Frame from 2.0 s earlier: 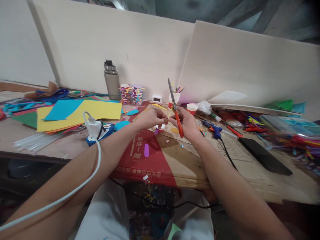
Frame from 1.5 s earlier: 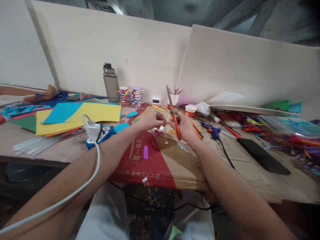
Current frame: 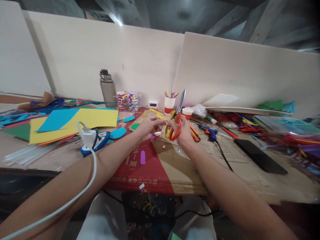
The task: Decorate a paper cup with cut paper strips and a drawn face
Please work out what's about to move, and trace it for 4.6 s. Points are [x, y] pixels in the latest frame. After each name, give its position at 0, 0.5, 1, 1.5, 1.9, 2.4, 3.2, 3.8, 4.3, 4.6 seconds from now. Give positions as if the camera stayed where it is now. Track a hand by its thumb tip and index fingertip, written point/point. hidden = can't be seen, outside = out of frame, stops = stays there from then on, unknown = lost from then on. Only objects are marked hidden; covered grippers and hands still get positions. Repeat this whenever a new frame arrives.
red and yellow scissors: [177, 116] [177, 116] [179, 114] [171, 126] stops
yellow paper strip: [163, 119] [164, 120] [157, 114] [147, 109] stops
left hand: [167, 120]/[163, 122] [167, 120]/[163, 122] [163, 117]/[159, 120] [150, 111]/[149, 111] [149, 111]/[148, 110] stops
right hand: [166, 118]/[171, 119] [165, 118]/[172, 119] [170, 119]/[174, 113] [165, 129]/[168, 133] [165, 131]/[171, 137] stops

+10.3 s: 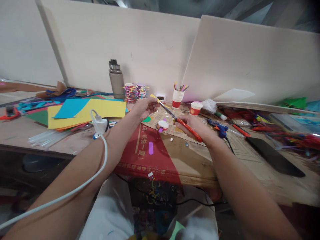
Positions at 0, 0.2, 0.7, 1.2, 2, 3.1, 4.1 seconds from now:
red and yellow scissors: [178, 120] [178, 120] [179, 120] [178, 119] [180, 128] [184, 131] [183, 122]
yellow paper strip: [155, 98] [155, 98] [155, 98] [155, 97] [166, 106] [174, 111] [163, 115]
left hand: [157, 101]/[156, 100] [157, 101]/[155, 100] [157, 101]/[156, 101] [157, 101]/[155, 100] [171, 111]/[166, 113] [178, 116]/[174, 119] [167, 113]/[163, 115]
right hand: [175, 124]/[174, 126] [175, 124]/[174, 126] [177, 124]/[177, 128] [175, 125]/[175, 125] [179, 130]/[181, 130] [176, 112]/[177, 115] [183, 123]/[181, 118]

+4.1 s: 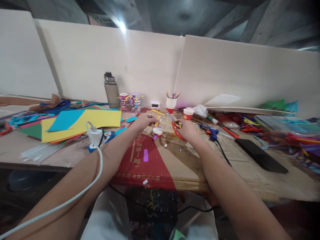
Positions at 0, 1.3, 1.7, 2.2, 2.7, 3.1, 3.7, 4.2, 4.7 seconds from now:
red and yellow scissors: [177, 128] [172, 126] [172, 125] [172, 126] [176, 133] [177, 134] [176, 132] [176, 120] [171, 127]
yellow paper strip: [157, 123] [153, 119] [152, 119] [151, 120] [157, 119] [161, 121] [160, 123] [154, 120] [153, 119]
left hand: [161, 121]/[158, 123] [156, 118]/[154, 119] [155, 118]/[154, 118] [156, 117]/[152, 118] [161, 118]/[157, 119] [164, 118]/[159, 120] [164, 120]/[159, 122] [159, 118]/[155, 119] [156, 119]/[155, 119]
right hand: [177, 129]/[174, 124] [171, 133]/[170, 133] [173, 133]/[169, 133] [173, 133]/[167, 131] [177, 135]/[178, 133] [167, 121]/[165, 122] [176, 133]/[179, 132] [173, 125]/[171, 120] [166, 131]/[171, 134]

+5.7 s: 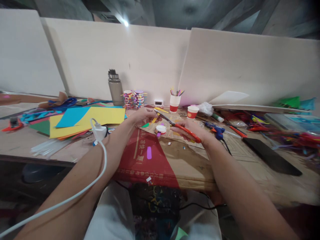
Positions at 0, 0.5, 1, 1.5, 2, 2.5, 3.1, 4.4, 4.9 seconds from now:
yellow paper strip: [156, 118] [156, 119] [156, 115] [155, 114] [151, 111] [151, 111] [163, 118] [168, 133] [167, 131]
left hand: [158, 117]/[156, 118] [162, 117]/[156, 118] [161, 112]/[158, 114] [160, 111]/[157, 113] [153, 107]/[152, 107] [153, 108]/[151, 108] [167, 115]/[163, 117] [158, 133]/[153, 131] [160, 131]/[156, 130]
right hand: [169, 130]/[181, 135] [173, 126]/[177, 128] [170, 128]/[171, 123] [160, 135]/[163, 130] [163, 136]/[153, 128] [159, 135]/[160, 123] [165, 118]/[168, 117] [171, 137]/[169, 136] [168, 135]/[165, 136]

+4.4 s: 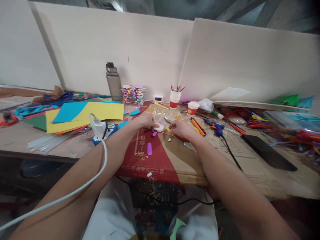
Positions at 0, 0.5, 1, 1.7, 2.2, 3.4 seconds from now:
white cup base with purple strips: [158, 127] [159, 128] [156, 112] [155, 105] [154, 108] [155, 109]
purple paper strip: [150, 149] [150, 149] [150, 149] [150, 149] [154, 135] [184, 101]
left hand: [157, 129]/[153, 127] [159, 127]/[156, 126] [156, 109]/[153, 112] [155, 102]/[150, 105] [154, 104]/[150, 108] [157, 106]/[152, 110]
right hand: [171, 133]/[169, 132] [168, 131]/[165, 132] [167, 134]/[165, 131] [147, 154]/[146, 146] [155, 132]/[158, 134] [188, 103]/[186, 103]

